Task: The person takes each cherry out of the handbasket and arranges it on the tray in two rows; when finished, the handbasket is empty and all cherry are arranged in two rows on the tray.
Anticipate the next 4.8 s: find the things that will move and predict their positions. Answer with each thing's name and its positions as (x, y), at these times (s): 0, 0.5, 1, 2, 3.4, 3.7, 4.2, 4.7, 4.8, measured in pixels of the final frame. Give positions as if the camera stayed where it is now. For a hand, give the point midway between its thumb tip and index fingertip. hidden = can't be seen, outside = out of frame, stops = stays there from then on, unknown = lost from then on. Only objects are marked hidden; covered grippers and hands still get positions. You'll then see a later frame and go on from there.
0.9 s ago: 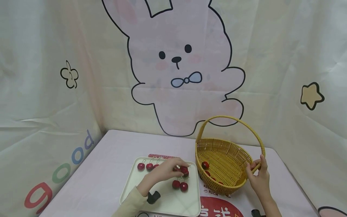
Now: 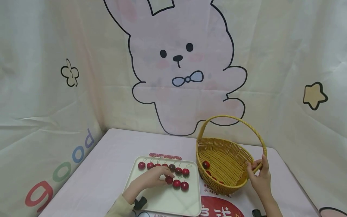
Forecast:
left hand: (173, 182) (172, 185) (172, 184) (184, 177) (214, 164) (214, 164) (211, 164) stops

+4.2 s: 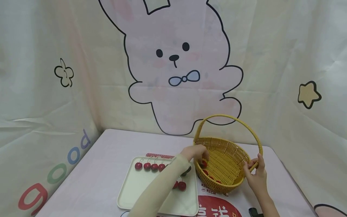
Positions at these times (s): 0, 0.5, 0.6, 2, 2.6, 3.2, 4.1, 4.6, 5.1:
red cherry: (203, 165) (204, 164) (204, 164) (209, 160) (206, 164) (193, 169) (167, 173) (159, 178) (158, 181)
left hand: (208, 163) (207, 164) (207, 165) (213, 162) (210, 167) (197, 172) (170, 177) (162, 181) (161, 184)

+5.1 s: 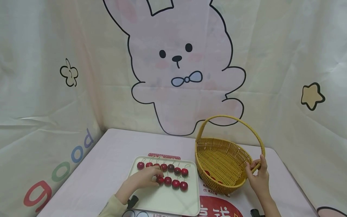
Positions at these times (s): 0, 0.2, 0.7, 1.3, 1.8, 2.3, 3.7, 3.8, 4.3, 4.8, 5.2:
red cherry: (207, 173) (207, 173) (207, 173) (207, 173) (207, 173) (207, 173) (209, 173) (209, 173) (210, 171) (212, 163) (210, 159)
left hand: (163, 183) (163, 183) (165, 180) (179, 172) (197, 165) (210, 166) (211, 174) (211, 174) (213, 172) (217, 165) (214, 162)

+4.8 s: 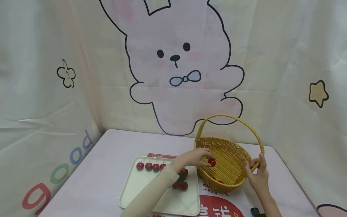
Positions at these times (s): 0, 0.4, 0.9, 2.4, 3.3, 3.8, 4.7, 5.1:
red cherry: (211, 162) (209, 159) (198, 159) (160, 167) (152, 175) (151, 178) stops
left hand: (216, 164) (214, 162) (201, 162) (162, 168) (157, 177) (155, 180) stops

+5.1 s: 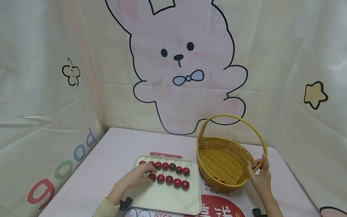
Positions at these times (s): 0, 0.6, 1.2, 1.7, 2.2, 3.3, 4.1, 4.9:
red cherry: (215, 178) (215, 178) (215, 178) (215, 178) (215, 178) (217, 175) (215, 164) (197, 158)
left hand: (156, 179) (173, 173) (200, 171) (216, 170) (220, 176) (220, 178) (219, 167) (202, 161)

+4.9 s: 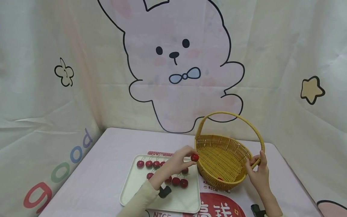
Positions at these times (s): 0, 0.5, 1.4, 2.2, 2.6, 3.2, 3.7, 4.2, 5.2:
red cherry: (195, 157) (176, 157) (150, 165) (143, 175) stops
left hand: (200, 160) (181, 160) (156, 167) (147, 178) (147, 179) (148, 177) (164, 172) (187, 171) (224, 174)

